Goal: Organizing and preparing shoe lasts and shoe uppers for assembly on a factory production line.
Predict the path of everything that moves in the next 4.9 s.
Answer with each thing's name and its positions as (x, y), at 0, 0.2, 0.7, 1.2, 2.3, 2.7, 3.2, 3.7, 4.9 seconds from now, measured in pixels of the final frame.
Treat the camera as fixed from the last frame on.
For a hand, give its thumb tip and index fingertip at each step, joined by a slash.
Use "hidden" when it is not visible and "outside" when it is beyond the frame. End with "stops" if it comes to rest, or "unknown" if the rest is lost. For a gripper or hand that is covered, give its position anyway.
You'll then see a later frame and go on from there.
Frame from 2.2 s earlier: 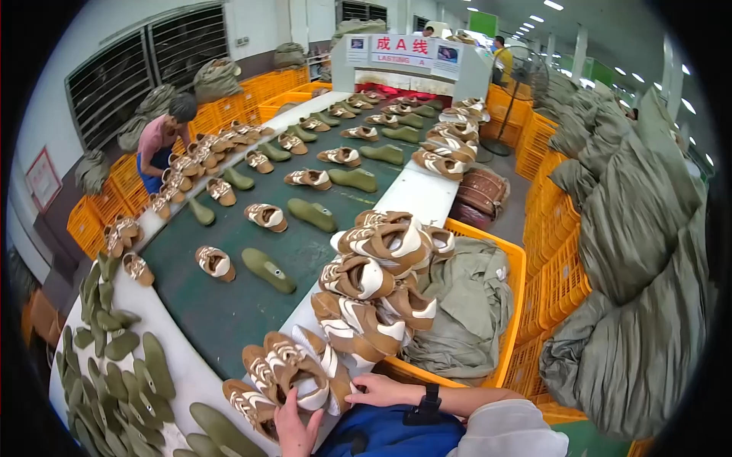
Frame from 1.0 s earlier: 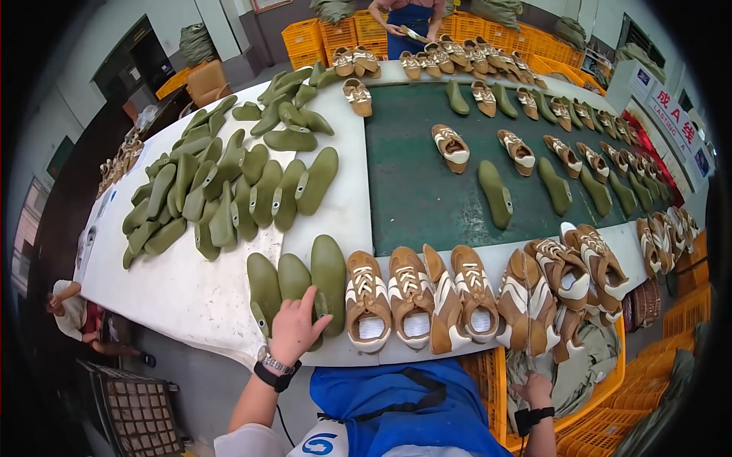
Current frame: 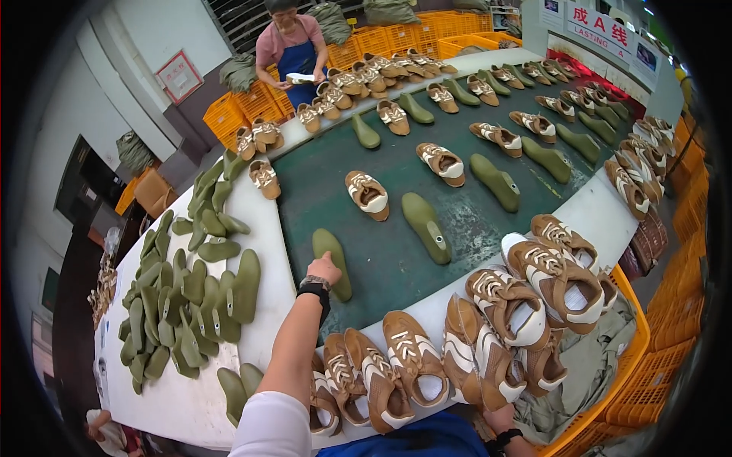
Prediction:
brown and white shoe upper: (507, 304) (507, 304) (507, 304) (507, 304) (324, 382) (329, 396) (322, 399) (304, 410) (320, 224)
left hand: (335, 269)/(326, 252) (336, 276)/(324, 259) (396, 428)/(399, 410) (395, 431)/(403, 411) (315, 416)/(301, 397) (323, 420)/(313, 411) (305, 415)/(294, 403) (322, 437)/(334, 436) (329, 243)/(315, 232)
right hand: (484, 404)/(488, 394) (481, 406)/(485, 401) (482, 398)/(491, 396) (508, 397)/(505, 387) (342, 448)/(330, 436) (351, 427)/(332, 419) (354, 433)/(345, 434) (366, 413)/(369, 423) (456, 440)/(452, 435)

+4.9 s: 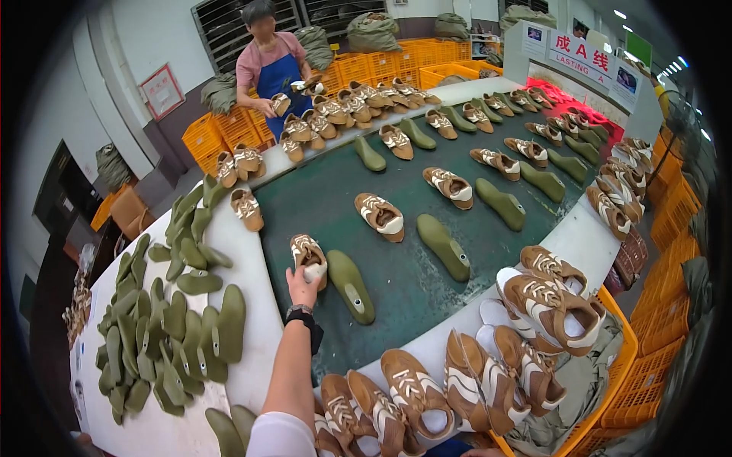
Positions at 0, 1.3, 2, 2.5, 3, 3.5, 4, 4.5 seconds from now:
green shoe last: (244, 423) (263, 439) (271, 441) (275, 381) (277, 356) (278, 356) (273, 367) (263, 412)
green shoe last: (222, 432) (227, 435) (242, 431) (245, 371) (248, 346) (249, 344) (247, 354) (235, 397)
left hand: (317, 278)/(302, 267) outside/(240, 448) outside (270, 402)/(256, 399) (275, 371)/(261, 369) (279, 372)/(262, 369) (273, 382)/(257, 380) (261, 430)/(244, 419)
right hand: outside (485, 427)/(493, 413) (491, 409)/(494, 409) (488, 412)/(494, 412) (489, 414)/(494, 412) (491, 410)/(496, 411) (485, 413)/(492, 409) (490, 455)/(495, 432)

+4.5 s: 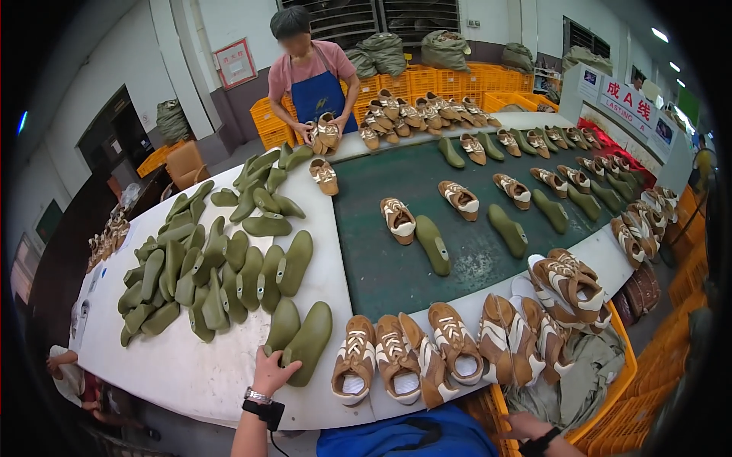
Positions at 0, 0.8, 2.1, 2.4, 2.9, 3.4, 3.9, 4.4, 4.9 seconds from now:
brown and white shoe upper: hidden hidden (456, 337) (453, 327) (427, 309) (434, 281) (452, 345) (411, 352) (377, 354)
brown and white shoe upper: hidden hidden (501, 328) (491, 314) (467, 303) (480, 293) (512, 328) (504, 328) (504, 328)
brown and white shoe upper: hidden hidden (441, 378) (440, 368) (383, 341) stops
brown and white shoe upper: hidden hidden (510, 378) (511, 357) (504, 345) (504, 345) (504, 345) (454, 339) (451, 342)
left hand: (297, 363)/(280, 352) (249, 182)/(254, 197) (408, 333)/(428, 329) (397, 336)/(428, 344) (398, 342)/(419, 330) (447, 287)/(440, 279) (430, 400)/(440, 391) (421, 413)/(421, 396) (388, 404)/(382, 385)
right hand: (495, 433)/(502, 414) (327, 152)/(347, 164) (494, 328)/(479, 313) (509, 324)/(499, 317) (468, 314)/(474, 296) (480, 311)/(478, 273) (531, 375)/(543, 349) (466, 359)/(468, 337) (448, 375)/(457, 351)

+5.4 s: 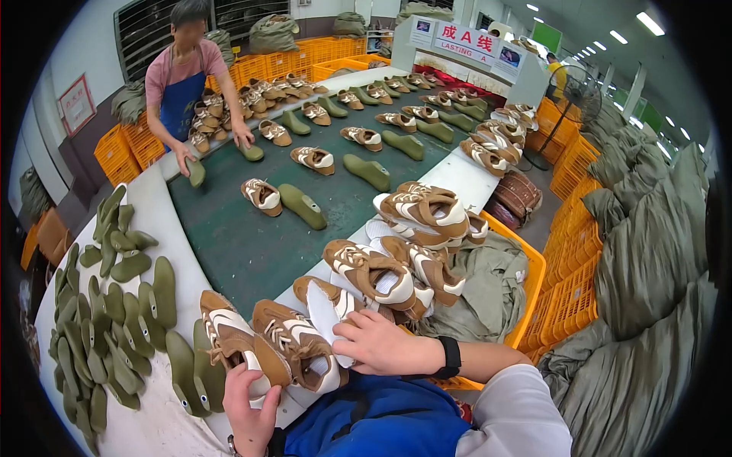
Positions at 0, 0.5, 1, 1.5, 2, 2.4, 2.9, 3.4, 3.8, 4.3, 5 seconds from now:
green shoe last: (207, 368) (207, 368) (207, 368) (207, 368) (207, 368) (207, 368) (207, 368) (207, 368) (203, 349) (260, 237) (277, 220)
brown and white shoe upper: (241, 343) (271, 305) (259, 315) (250, 327) (249, 332) (257, 336) (273, 315) (395, 268) (410, 251) (443, 245) (460, 219)
left hand: (278, 393)/(259, 377) (334, 394)/(342, 378) (278, 353)/(259, 332) (272, 357)/(240, 343) (255, 360)/(243, 345) (278, 372)/(286, 358) (275, 375)/(267, 354) (234, 400)/(215, 387) (198, 363)/(187, 364) (265, 246)/(253, 231) (342, 364)/(366, 322)
right hand: (357, 368)/(340, 348) (312, 345)/(287, 299) (307, 342)/(296, 302) (308, 345)/(283, 342) (310, 350)/(297, 353) (313, 345)/(304, 338) (341, 308)/(333, 300) (437, 281)/(447, 265) (452, 268)/(465, 256) (480, 273)/(490, 264) (405, 288)/(415, 281)

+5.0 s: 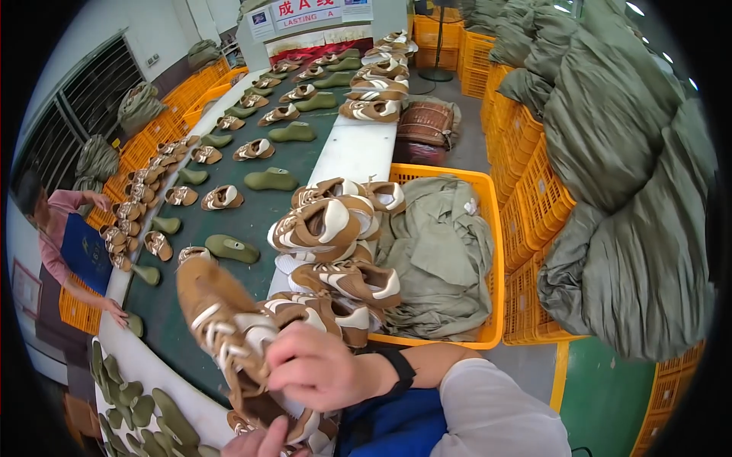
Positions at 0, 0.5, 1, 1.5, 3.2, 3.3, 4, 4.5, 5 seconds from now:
brown and white shoe upper: (234, 337) (122, 385) (167, 346) (171, 301) stops
brown and white shoe upper: (268, 415) (268, 415) (268, 415) (268, 415) (275, 418) (273, 420) (251, 446) (242, 429) (214, 437)
left hand: (289, 448)/(274, 416) (182, 430)/(166, 419) (195, 355)/(188, 359) (188, 350)/(170, 344) (285, 433)/(261, 426) (281, 434)/(259, 428) outside outside/(261, 451) outside
right hand: (284, 375)/(277, 377) (383, 315)/(380, 306) (392, 345)/(391, 331) (394, 341)/(393, 334) (388, 386)/(379, 378) (379, 401)/(368, 395) outside (270, 452)/(261, 454) outside

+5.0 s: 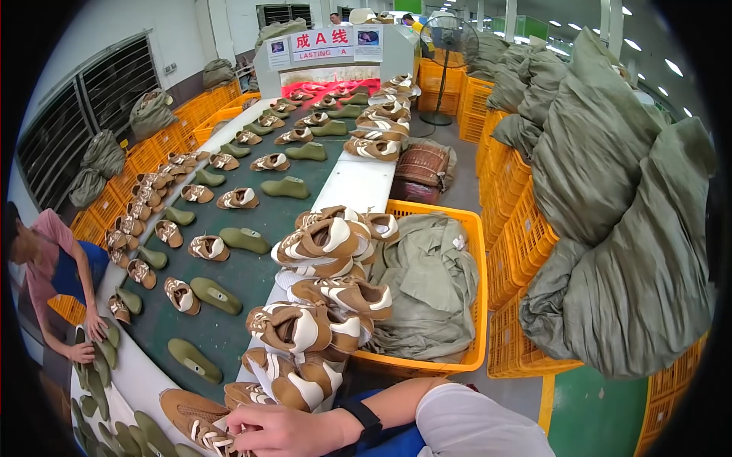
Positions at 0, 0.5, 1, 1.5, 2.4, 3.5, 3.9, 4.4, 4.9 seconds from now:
green shoe last: (154, 434) (154, 434) (154, 434) (154, 434) outside outside outside outside outside
brown and white shoe upper: (206, 423) (205, 425) (228, 428) (228, 432) (257, 309) (80, 316) (152, 348) (153, 348) (146, 361)
right hand: (254, 450)/(246, 447) outside (250, 455)/(239, 455) outside (304, 397)/(308, 363) (103, 311)/(96, 291) (154, 351)/(154, 340) (168, 341)/(164, 340) (264, 222)/(257, 221)

